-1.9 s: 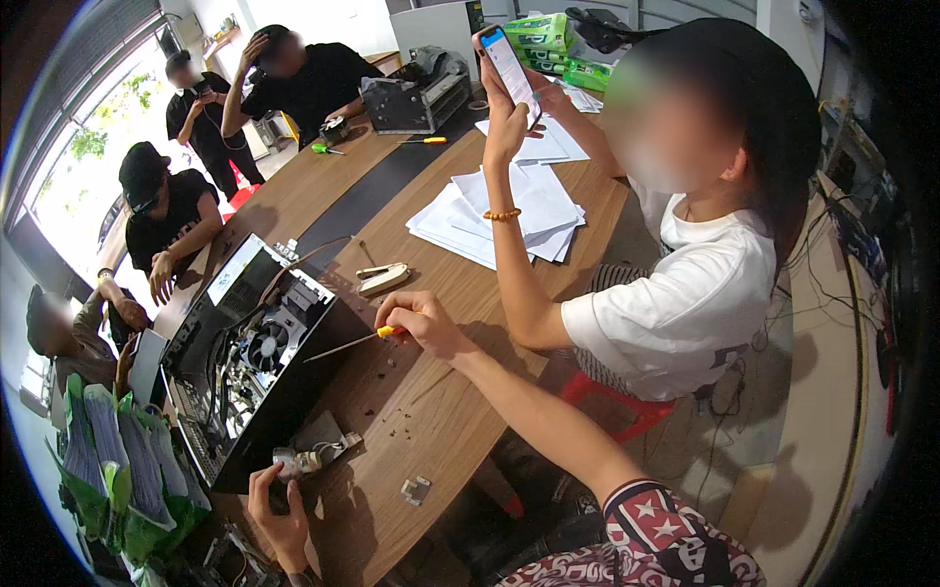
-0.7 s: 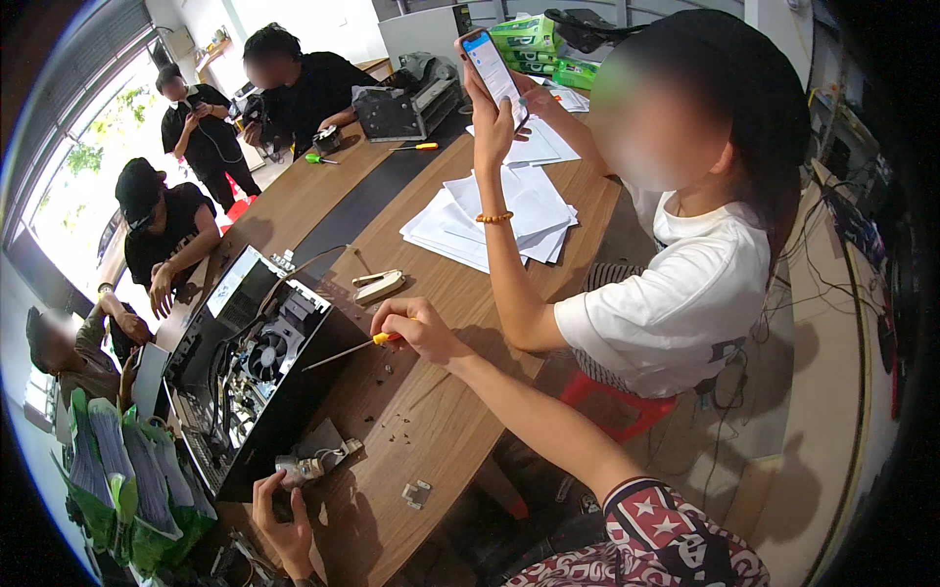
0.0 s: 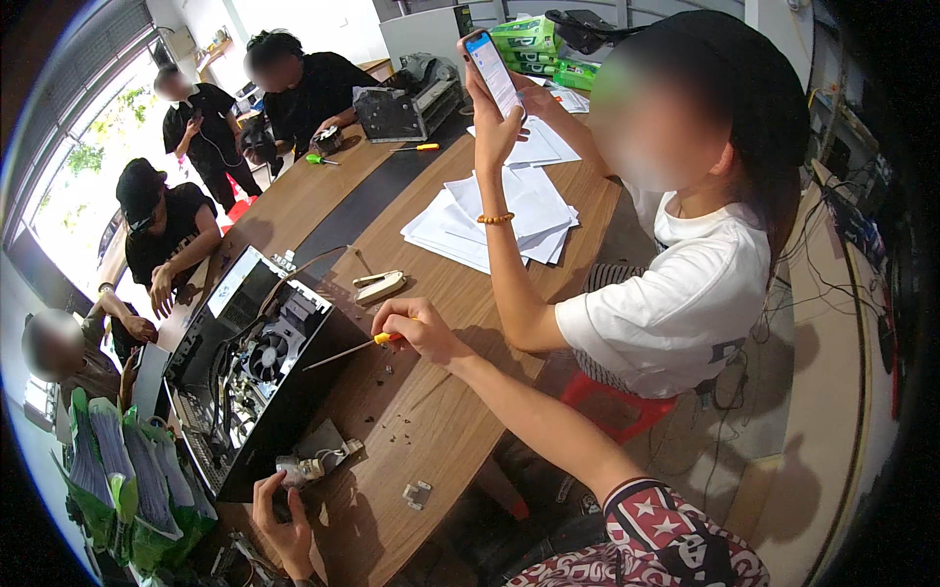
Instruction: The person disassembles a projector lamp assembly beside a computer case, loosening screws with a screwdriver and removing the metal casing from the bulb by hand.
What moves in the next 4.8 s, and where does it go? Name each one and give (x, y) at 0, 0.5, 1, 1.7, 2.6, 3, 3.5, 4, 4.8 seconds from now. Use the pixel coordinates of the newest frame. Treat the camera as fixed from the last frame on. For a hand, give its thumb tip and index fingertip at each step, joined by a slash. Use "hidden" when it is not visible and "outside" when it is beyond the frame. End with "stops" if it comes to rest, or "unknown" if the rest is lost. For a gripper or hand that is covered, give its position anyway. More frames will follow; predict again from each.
yellow and red handled screwdriver: (376, 339) (376, 339) (376, 340) (389, 333) (398, 322) (402, 320) (402, 322) (397, 331) (408, 315)
left hand: (291, 490)/(283, 476) (294, 492)/(284, 477) (295, 492)/(284, 478) (297, 485)/(290, 471) (295, 486)/(291, 482) (311, 501)/(308, 503) (316, 500)/(311, 499) (317, 501)/(318, 499) (274, 496)/(263, 490)
right hand: (384, 322)/(378, 337) (385, 322)/(379, 336) (385, 322)/(379, 337) (401, 317)/(392, 327) (406, 307)/(398, 315) (409, 305)/(401, 312) (410, 306)/(401, 314) (407, 314)/(400, 322) (415, 296)/(406, 304)

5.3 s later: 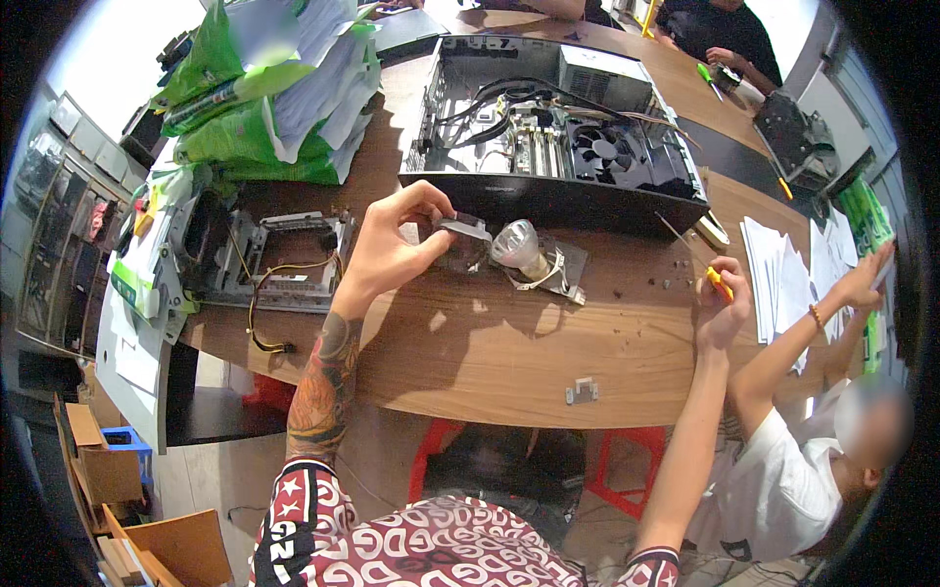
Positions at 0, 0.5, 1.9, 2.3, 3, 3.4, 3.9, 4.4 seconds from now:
yellow and red handled screwdriver: (708, 270) (708, 271) (726, 264) (713, 231) (694, 243) (698, 227) (709, 230) (708, 230)
square metal lamp casing with glass lens: (463, 242) (454, 231) (451, 246) (457, 247) (443, 252) (449, 244) stops
left hand: (448, 229)/(447, 212) (449, 211)/(438, 189) (446, 234)/(441, 211) (452, 235)/(449, 212) (434, 237)/(428, 220) (442, 233)/(433, 213) (447, 238)/(439, 218) (443, 251)/(448, 220)
right hand: (729, 271)/(715, 265) (730, 270)/(714, 265) (736, 275)/(731, 257) (718, 236)/(717, 221) (710, 213)/(703, 211) (721, 211)/(709, 206) (728, 215)/(721, 209) (728, 217)/(720, 210)

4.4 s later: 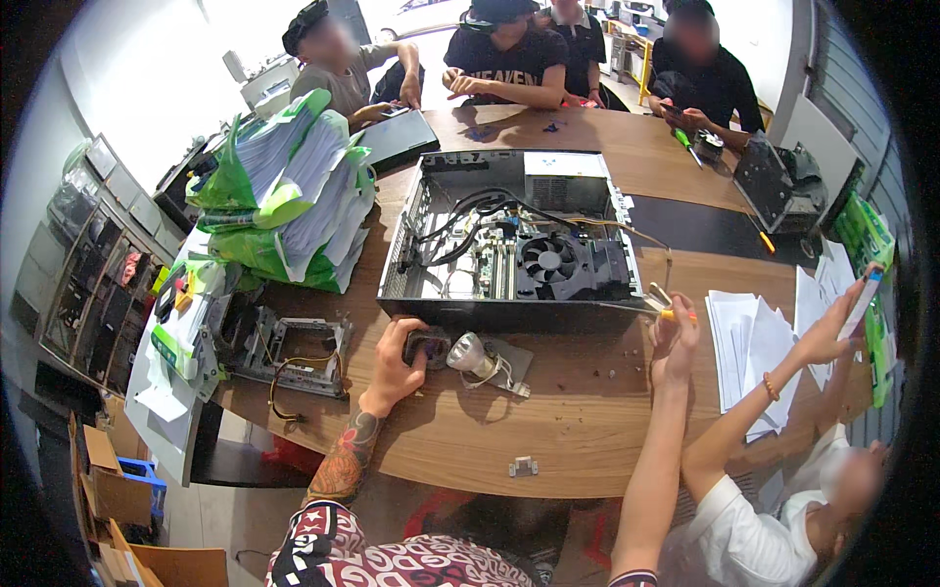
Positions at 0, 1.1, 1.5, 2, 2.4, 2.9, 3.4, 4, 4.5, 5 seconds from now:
yellow and red handled screwdriver: (661, 313) (634, 297) (635, 299) (650, 313) (660, 316) (665, 308) (650, 294) (658, 293) stops
projector bulb with wires and connector: (470, 355) (470, 355) (470, 355) (470, 355) (470, 355) (470, 355) (470, 355) (470, 355) (467, 356) (444, 356)
square metal lamp casing with glass lens: (427, 348) (401, 344) (386, 340) (426, 352) (421, 357) (419, 357) (421, 353) (421, 347) stops
left hand: (420, 351)/(421, 327) (391, 351)/(396, 326) (392, 340)/(384, 321) (412, 353)/(416, 332) (419, 358)/(421, 336) (418, 355)/(419, 333) (407, 352)/(409, 330) (411, 345)/(410, 328) (462, 375)/(472, 330) (447, 379)/(443, 333)
right hand: (680, 297)/(675, 291) (646, 282)/(641, 281) (648, 283)/(639, 283) (672, 301)/(667, 294) (679, 299)/(670, 294) (684, 299)/(673, 296) (659, 294)/(645, 299) (669, 294)/(649, 303) (672, 295)/(651, 302) (672, 297)/(654, 296)

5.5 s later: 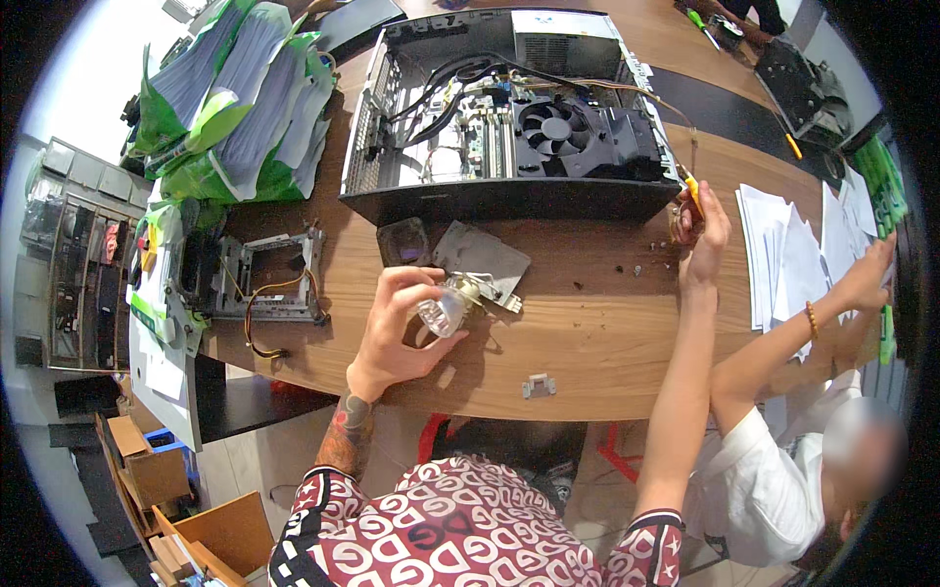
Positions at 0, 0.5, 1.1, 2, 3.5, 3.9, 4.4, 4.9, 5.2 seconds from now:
yellow and red handled screwdriver: (689, 179) (689, 182) (688, 182) (662, 185) (657, 184) (666, 176) stops
projector bulb with wires and connector: (445, 308) (454, 319) (453, 319) (437, 307) (404, 332) (402, 333) (397, 329) (391, 322) (390, 323)
left hand: (462, 331)/(444, 288) (470, 348)/(450, 306) (463, 336)/(450, 301) (437, 334)/(410, 277) (410, 352)/(380, 309) (409, 351)/(378, 308) (405, 341)/(377, 301) (401, 333)/(368, 293) (396, 330)/(363, 292)
right hand: (708, 182)/(684, 189) (708, 185)/(684, 190) (702, 189)/(682, 183) (657, 195)/(658, 177) (664, 187)/(665, 208) (668, 181)/(668, 201) (659, 179)/(660, 196) stops

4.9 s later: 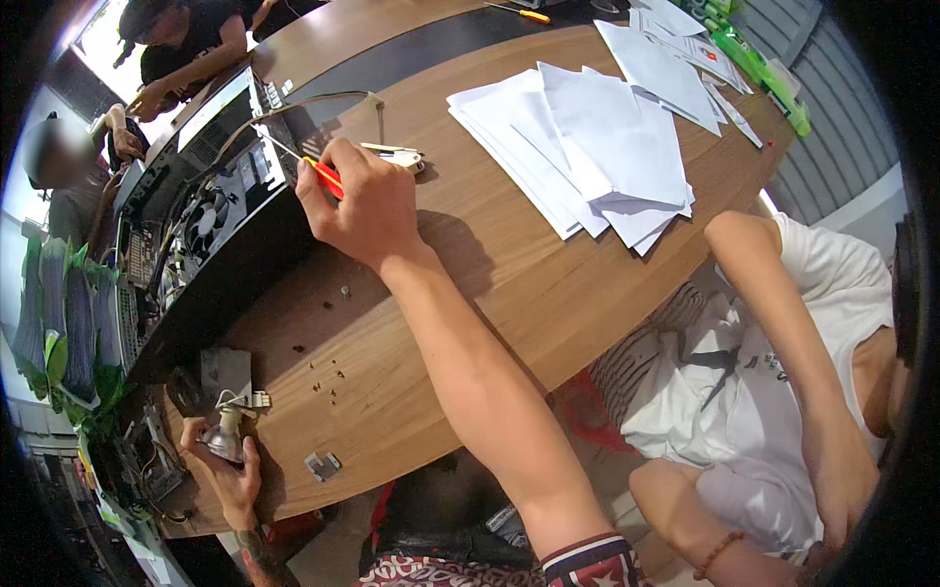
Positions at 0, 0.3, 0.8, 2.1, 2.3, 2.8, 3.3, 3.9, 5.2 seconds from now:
yellow and red handled screwdriver: (308, 161) (308, 162) (306, 160) (300, 162) (299, 162) (299, 163) (300, 164) (350, 170) (371, 156)
projector bulb with wires and connector: (223, 437) (224, 438) (223, 440) (216, 441) (218, 441) (218, 441) (220, 440) (239, 435) (237, 422)
left hand: (246, 442)/(200, 421) (243, 441)/(197, 422) (242, 441)/(195, 422) (235, 444)/(191, 423) (236, 444)/(190, 424) (236, 446)/(189, 425) (236, 445)/(191, 427) (257, 439)/(210, 418) (259, 428)/(208, 404)
right hand: (306, 166)/(330, 174) (305, 166)/(329, 175) (303, 163)/(327, 172) (300, 170)/(323, 177) (298, 170)/(322, 178) (298, 171)/(323, 179) (300, 171)/(323, 179) (332, 166)/(347, 176) (371, 149)/(385, 162)

